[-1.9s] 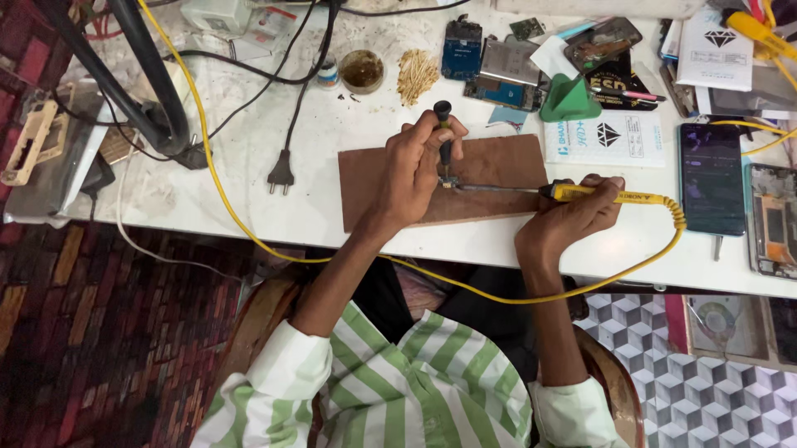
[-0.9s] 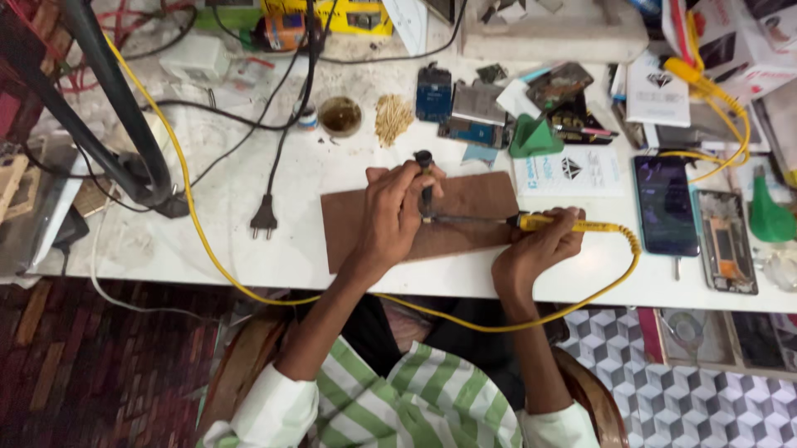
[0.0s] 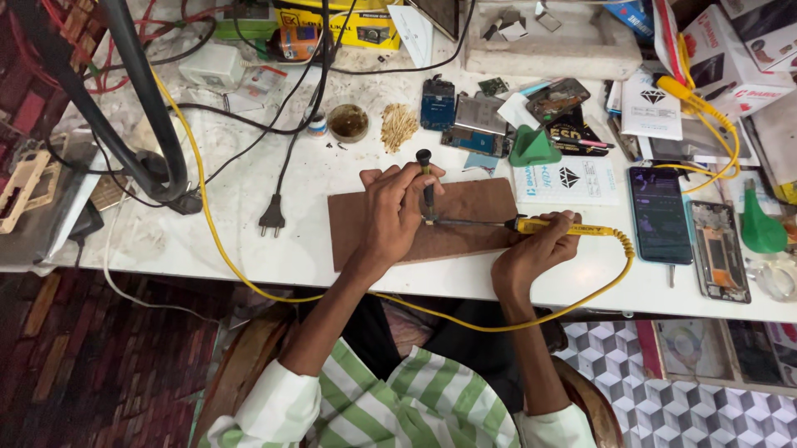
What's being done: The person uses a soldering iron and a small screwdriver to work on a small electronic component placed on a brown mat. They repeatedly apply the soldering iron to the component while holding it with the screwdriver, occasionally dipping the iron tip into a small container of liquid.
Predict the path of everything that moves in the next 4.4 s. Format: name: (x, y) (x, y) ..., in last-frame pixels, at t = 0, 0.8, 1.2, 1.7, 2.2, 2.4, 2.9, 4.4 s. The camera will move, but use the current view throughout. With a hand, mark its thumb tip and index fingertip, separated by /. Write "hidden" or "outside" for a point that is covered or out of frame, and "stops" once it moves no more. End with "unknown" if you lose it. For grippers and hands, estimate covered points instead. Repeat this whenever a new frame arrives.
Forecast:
yellow soldering iron: (528, 225) (528, 224) (521, 231) (492, 226) (484, 215) (487, 211) (484, 197) (473, 202)
black and green screwdriver: (427, 188) (430, 187) (426, 196) (414, 201) (384, 234) (373, 244) (294, 213) (294, 213)
left hand: (424, 178)/(439, 177) (422, 182)/(439, 181) (420, 189)/(436, 189) (414, 190)/(428, 194) (369, 252)/(397, 229) (362, 269)/(392, 241) (411, 263)/(434, 225) (287, 265)/(271, 247)
right hand: (571, 217)/(546, 224) (573, 216)/(549, 224) (567, 221)/(543, 226) (522, 206)/(509, 221) (494, 202)/(494, 217) (488, 196)/(492, 203) (478, 176)/(487, 200) (484, 180)/(485, 193)

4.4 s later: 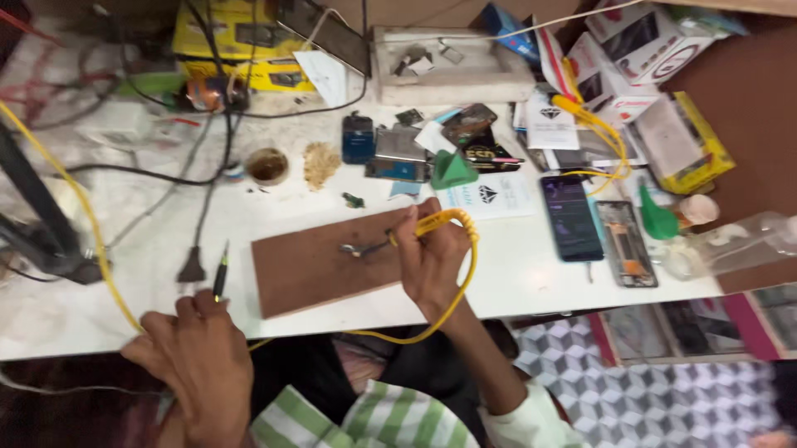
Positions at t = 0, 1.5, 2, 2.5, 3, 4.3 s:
yellow soldering iron: (405, 233) (409, 233) (487, 249) (503, 271) (528, 264) (503, 251)
left hand: (231, 315)/(212, 297) (334, 266)/(350, 246) (341, 258)/(344, 227) (358, 270)/(356, 242) (347, 292)/(334, 259) (245, 337)/(207, 303)
right hand: (411, 212)/(415, 224) (417, 206)/(420, 230) (526, 245)/(509, 253) (546, 280)/(528, 278) (559, 278)/(543, 270) (519, 274)/(520, 254)

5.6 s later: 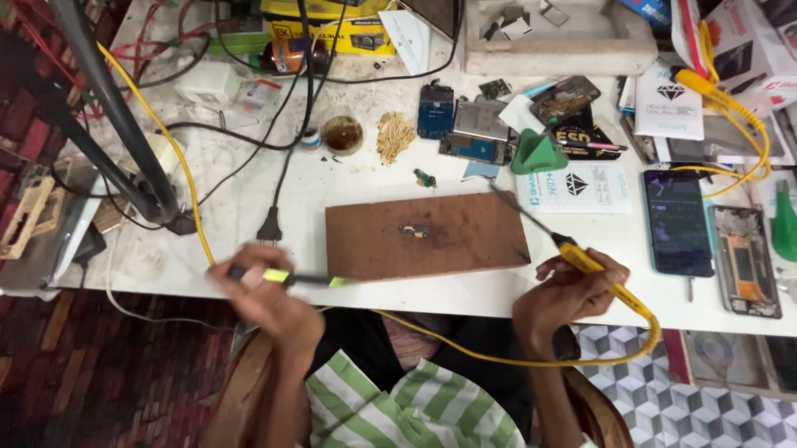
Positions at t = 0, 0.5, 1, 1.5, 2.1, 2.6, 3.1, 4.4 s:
yellow soldering iron: (574, 254) (569, 246) (569, 247) (580, 236) (577, 236) (575, 240) (569, 245) (536, 260)
black and green screwdriver: (299, 279) (392, 165) (383, 172) (409, 201) (401, 200) (403, 199) (409, 203) (413, 214)
left hand: (262, 263)/(259, 258) (381, 165)/(374, 144) (363, 155)/(372, 154) (405, 185)/(402, 179) (399, 184)/(397, 179) (404, 183)/(400, 176) (409, 189)/(406, 182) (418, 200)/(410, 192)
right hand: (623, 281)/(589, 257) (611, 260)/(577, 245) (612, 259)/(579, 247) (631, 248)/(595, 234) (627, 251)/(590, 238) (629, 254)/(592, 236) (623, 256)/(584, 246) (590, 254)/(557, 262)

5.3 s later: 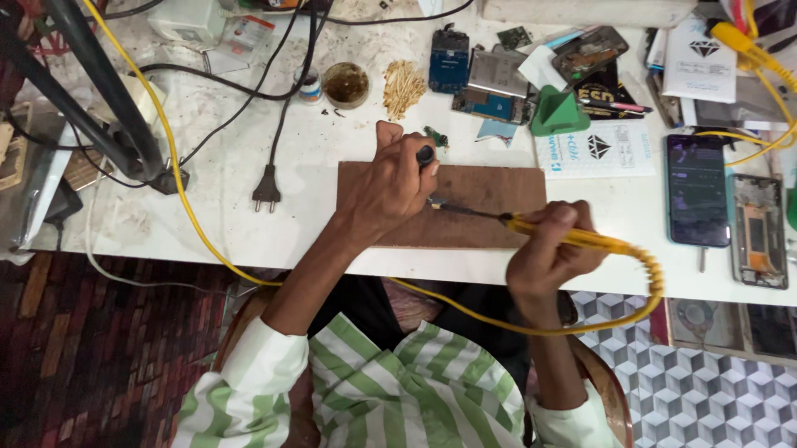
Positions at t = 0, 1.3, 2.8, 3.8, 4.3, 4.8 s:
yellow soldering iron: (526, 225) (430, 93) (599, 210) (580, 225) (566, 221) (564, 225)
black and green screwdriver: (427, 173) (427, 193) (441, 175) (442, 182) stops
small circuit board with metal connector: (435, 203) hidden (458, 213) (453, 214) (445, 212) (445, 212)
left hand: (437, 164)/(428, 154) (431, 193)/(424, 186) (437, 160)/(432, 149) (446, 171)/(442, 162) (447, 181)/(437, 174) (448, 179)/(439, 172)
right hand: (566, 208)/(540, 228) (443, 105)/(428, 84) (662, 204)/(621, 208) (637, 212)/(604, 223) (624, 214)/(588, 222) (621, 215)/(585, 228)

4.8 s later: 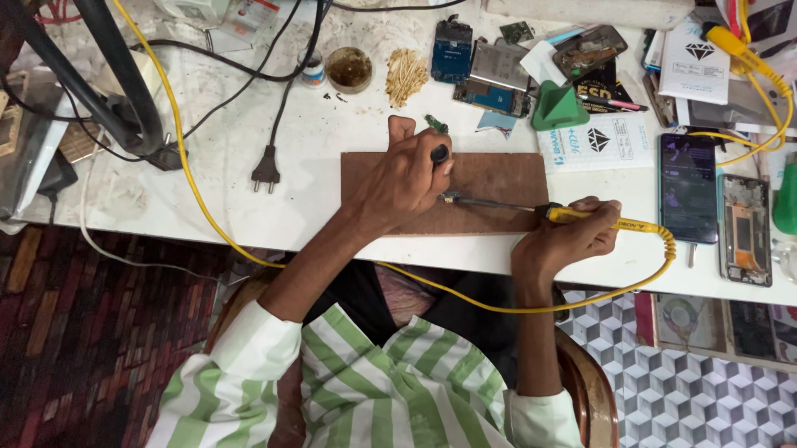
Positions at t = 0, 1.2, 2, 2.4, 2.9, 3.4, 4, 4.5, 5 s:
yellow soldering iron: (562, 215) (518, 191) (522, 196) (587, 202) (569, 213) (568, 211) stops
black and green screwdriver: (441, 171) (440, 175) (432, 178) (431, 175) (434, 173) (429, 176) (428, 176) (425, 165) (428, 160)
left hand: (450, 163)/(441, 155) (446, 166)/(436, 162) (440, 169)/(432, 164) (438, 166)/(431, 163) (440, 166)/(432, 159) (436, 163)/(430, 155) (434, 168)/(425, 163) (426, 156)/(420, 151) (430, 153)/(424, 143)
right hand: (618, 206)/(583, 219) (539, 156)/(521, 183) (556, 164)/(536, 189) (664, 192)/(615, 205) (622, 203)/(595, 215) (620, 196)/(594, 208) stops

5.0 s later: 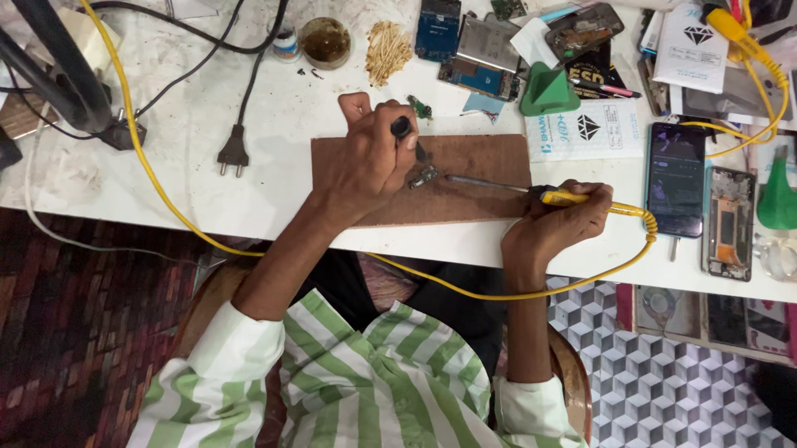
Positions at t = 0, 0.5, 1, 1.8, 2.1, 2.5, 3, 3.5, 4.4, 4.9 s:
yellow soldering iron: (555, 197) (557, 199) (551, 202) (550, 201) (551, 199) (547, 197) (545, 197) (528, 199) (509, 198) (495, 198)
black and green screwdriver: (413, 147) (411, 154) (412, 159) (408, 156) (407, 155) (405, 156) (401, 158) (414, 158) (308, 156) (304, 182)
left hand: (415, 140)/(409, 129) (413, 144)/(405, 139) (418, 149)/(410, 143) (423, 148)/(416, 137) (423, 146)/(417, 137) (423, 147)/(415, 136) (420, 144)/(411, 131) (418, 152)/(410, 140) (290, 202)/(318, 173) (528, 222)/(566, 182)
right hand: (612, 193)/(579, 200) (608, 192)/(579, 199) (603, 191)/(576, 201) (609, 192)/(576, 201) (609, 189)/(575, 198) (600, 186)/(569, 200) (607, 185)/(566, 198) (580, 175)/(539, 193) (539, 167)/(520, 193) (474, 209)/(490, 177)

